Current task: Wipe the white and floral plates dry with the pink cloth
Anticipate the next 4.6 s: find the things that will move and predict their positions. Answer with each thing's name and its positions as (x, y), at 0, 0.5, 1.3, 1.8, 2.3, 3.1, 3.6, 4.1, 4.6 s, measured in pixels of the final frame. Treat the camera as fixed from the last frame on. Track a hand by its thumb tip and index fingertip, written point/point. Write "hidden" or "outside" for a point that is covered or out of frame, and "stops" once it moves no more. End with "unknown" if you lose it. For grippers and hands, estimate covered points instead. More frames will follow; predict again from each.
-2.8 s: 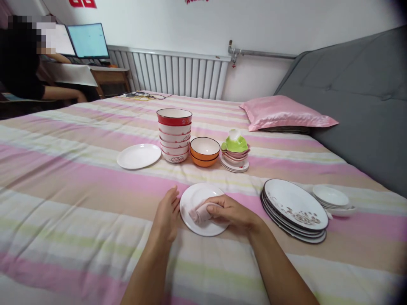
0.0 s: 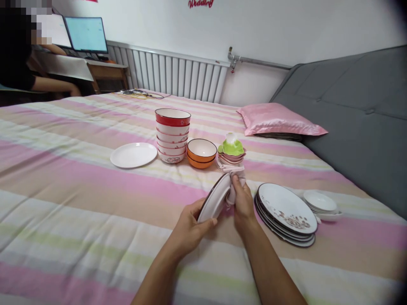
small white plate with dark rim: (215, 199) (209, 204) (208, 206) (217, 200) (215, 198) (203, 203) (200, 195) (225, 205) (209, 198)
pink cloth: (235, 185) (221, 182) (214, 187) (232, 182) (234, 184) (226, 184) (229, 185) (260, 183) (232, 176)
left hand: (220, 219)/(223, 205) (218, 221)/(221, 208) (216, 219)/(222, 211) (222, 221)/(225, 205) (219, 214)/(215, 196) (208, 206)/(204, 202) (204, 200)/(198, 197) (223, 216)/(220, 205) (213, 208)/(209, 202)
right hand: (234, 175)/(228, 171) (218, 194)/(216, 172) (214, 198)/(208, 178) (237, 175)/(227, 175) (237, 175)/(227, 175) (228, 178)/(221, 173) (231, 174)/(218, 175) (262, 176)/(250, 184) (232, 179)/(234, 161)

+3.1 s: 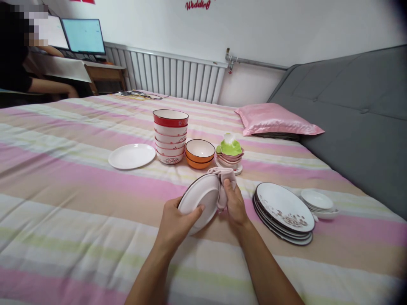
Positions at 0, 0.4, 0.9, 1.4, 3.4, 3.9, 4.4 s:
small white plate with dark rim: (201, 203) (198, 196) (223, 205) (207, 198) hidden (214, 200) (213, 199)
pink cloth: (225, 184) (227, 186) (257, 182) (230, 176) (194, 205) (232, 187) (229, 187)
left hand: (206, 206)/(202, 202) (202, 200)/(197, 198) (221, 216)/(218, 205) (211, 208)/(208, 202) unknown
right hand: (226, 178)/(219, 173) (229, 174)/(216, 175) (259, 176)/(247, 183) (230, 179)/(232, 161) (184, 222)/(178, 200) (235, 177)/(226, 169) unknown

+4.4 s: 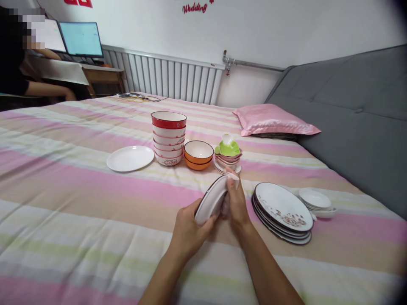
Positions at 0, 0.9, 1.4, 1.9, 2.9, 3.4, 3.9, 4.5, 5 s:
small white plate with dark rim: (212, 200) (209, 205) (207, 200) (190, 213) (181, 205) (216, 194) (210, 200) (205, 202) (201, 205)
pink cloth: (228, 188) (222, 190) (225, 202) (220, 204) (209, 209) (246, 192) (230, 185) (225, 185) (207, 190)
left hand: (215, 215)/(215, 207) (213, 218)/(215, 212) (211, 214)/(209, 202) (196, 211)/(185, 188) (188, 208)/(179, 195) (212, 202)/(201, 192) (210, 213)/(205, 203) (209, 211)/(203, 195) (208, 214)/(206, 197)

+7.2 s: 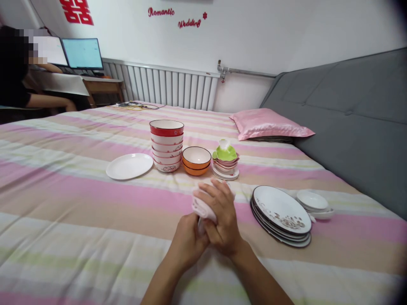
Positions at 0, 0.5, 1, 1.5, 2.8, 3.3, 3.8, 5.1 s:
small white plate with dark rim: (209, 210) (212, 208) (206, 212) (189, 226) (214, 206) (200, 212) (204, 204) (203, 205)
pink cloth: (203, 206) (230, 195) (228, 198) (213, 198) (242, 185) (211, 191) (192, 210) (199, 208)
left hand: (211, 229)/(214, 221) (213, 226)/(213, 204) (214, 226)/(209, 203) (195, 227)/(189, 197) (212, 214)/(201, 199) (208, 224)/(207, 215) (209, 223)/(209, 212) (224, 252)/(213, 216)
right hand: (204, 214)/(195, 194) (231, 180)/(225, 181) (230, 184)/(221, 184) (209, 205)/(203, 191) (241, 182)/(234, 177) (209, 201)/(205, 180) (192, 222)/(180, 202) (198, 227)/(186, 201)

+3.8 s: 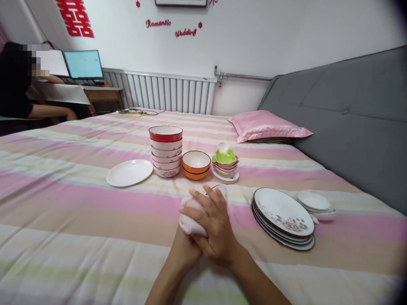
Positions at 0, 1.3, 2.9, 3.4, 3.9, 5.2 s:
small white plate with dark rim: (205, 208) (204, 210) (195, 214) (217, 217) (214, 215) (219, 212)
pink cloth: (193, 215) (199, 214) (197, 205) (231, 191) (229, 188) hidden
left hand: (211, 228)/(210, 217) (226, 258)/(214, 221) (197, 213)/(202, 220) (232, 255)/(224, 228) (232, 251)/(220, 225) (225, 237)/(213, 212)
right hand: (192, 228)/(181, 208) (198, 233)/(186, 207) (193, 216)/(198, 188) (234, 186)/(226, 178) (230, 188)/(224, 173) unknown

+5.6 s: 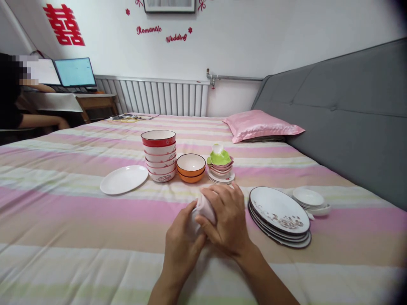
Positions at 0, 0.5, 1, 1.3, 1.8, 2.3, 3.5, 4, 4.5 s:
small white plate with dark rim: (207, 216) (206, 214) (193, 217) (192, 221) (187, 225) (190, 221) (177, 211) (186, 220) (196, 231)
pink cloth: (203, 210) (192, 217) (217, 205) (216, 203) (191, 211) hidden (199, 201) (203, 200) (199, 207)
left hand: (204, 227)/(196, 203) (197, 234)/(198, 216) (193, 218)/(183, 209) (194, 220)/(193, 208) (198, 227)/(201, 213) (183, 212)/(190, 208) (146, 213)/(167, 198) unknown
right hand: (200, 215)/(203, 193) (197, 221)/(182, 206) (215, 191)/(210, 186) (213, 194)/(210, 182) (190, 222)/(183, 199) unknown

